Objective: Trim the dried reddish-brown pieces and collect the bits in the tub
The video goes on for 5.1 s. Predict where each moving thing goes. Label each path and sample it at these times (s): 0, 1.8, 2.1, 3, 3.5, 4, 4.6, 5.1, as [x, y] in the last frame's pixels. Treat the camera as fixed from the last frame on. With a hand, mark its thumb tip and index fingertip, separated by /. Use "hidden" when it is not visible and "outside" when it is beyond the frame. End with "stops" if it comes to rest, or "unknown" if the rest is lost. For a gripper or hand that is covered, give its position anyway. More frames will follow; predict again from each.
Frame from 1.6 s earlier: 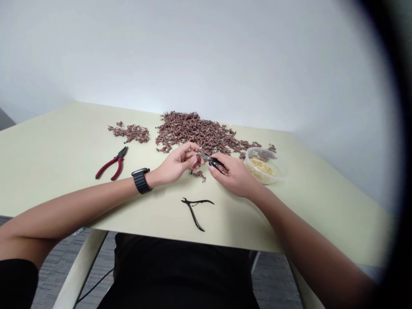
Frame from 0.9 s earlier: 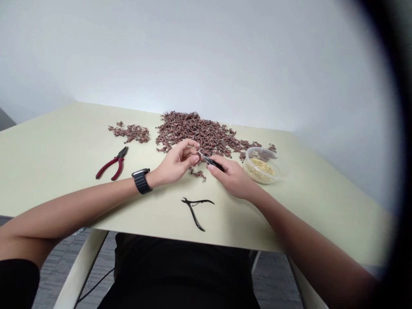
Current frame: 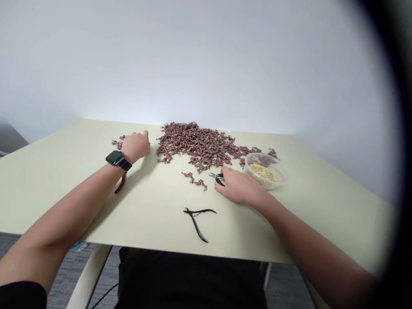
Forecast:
small black-handled pliers with silver jaws: [218, 179] [231, 180] stops
small reddish-brown piece: hidden hidden [182, 159] [179, 151] [196, 173] [200, 175] [197, 173] [195, 173]
thin gold pin: hidden hidden hidden [249, 148] [209, 172] [208, 173] stops
left hand: [148, 140]/[148, 137] [188, 163]/[191, 159] [187, 163]/[186, 161] [183, 153]/[182, 153] [209, 178]/[209, 171] [203, 177]/[207, 176] [207, 176]/[207, 174] [206, 176]/[206, 175]

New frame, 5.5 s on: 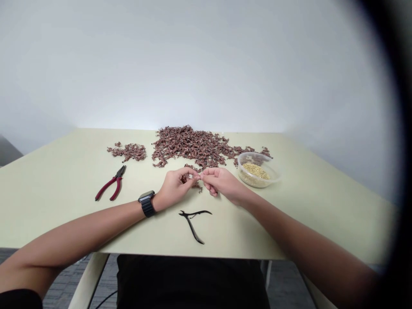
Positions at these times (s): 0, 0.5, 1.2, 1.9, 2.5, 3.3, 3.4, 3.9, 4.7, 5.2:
right hand: [200, 179]/[203, 182] [206, 169]/[208, 171] [201, 177]/[202, 178] [203, 177]/[203, 179] [200, 177]/[204, 181] [204, 180]/[202, 181] [204, 180]/[203, 181] [205, 179]/[203, 180] [199, 177]/[203, 181] [202, 178]/[203, 181]

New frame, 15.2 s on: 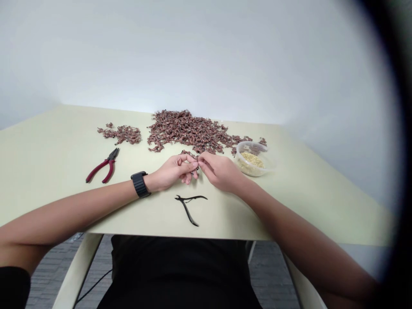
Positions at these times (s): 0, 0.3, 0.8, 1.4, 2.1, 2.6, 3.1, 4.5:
small black-handled pliers with silver jaws: [210, 177] [210, 177] [210, 177] [210, 177] [210, 177] [210, 177] [212, 165] [201, 160]
small reddish-brown piece: [198, 165] [197, 165] [197, 165] [197, 164] [196, 165] [189, 156] [188, 156] [194, 163]
left hand: [199, 165]/[196, 169] [199, 164]/[195, 167] [201, 168]/[195, 169] [201, 167]/[195, 167] [199, 166]/[194, 169] [190, 155]/[187, 154] [188, 152]/[186, 153] [201, 166]/[190, 177]
right hand: [202, 164]/[201, 166] [203, 166]/[201, 169] [201, 167]/[202, 173] [198, 165]/[202, 169] [200, 165]/[203, 172] [195, 182]/[211, 186] [206, 174]/[215, 163] [209, 155]/[207, 153]

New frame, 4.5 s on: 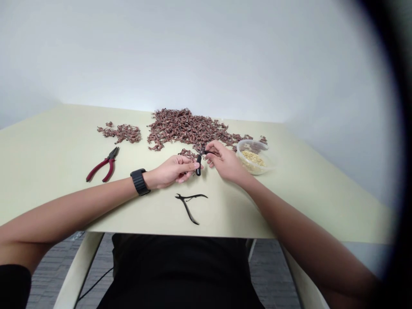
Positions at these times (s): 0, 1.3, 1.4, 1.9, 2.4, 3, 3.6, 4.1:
small reddish-brown piece: [194, 161] [192, 156] [192, 156] [190, 155] stops
left hand: [201, 165]/[190, 176] [193, 157]/[195, 160] [192, 157]/[192, 162] [188, 157]/[193, 159] [188, 157]/[198, 156] [190, 153]/[192, 158] [184, 159]/[194, 146] [191, 152]/[188, 151]
right hand: [209, 153]/[207, 152] [202, 162]/[204, 160] [201, 162]/[203, 159] [202, 165]/[199, 156] [201, 165]/[198, 157] [202, 162]/[201, 157] [198, 156]/[197, 169] [200, 161]/[203, 160]

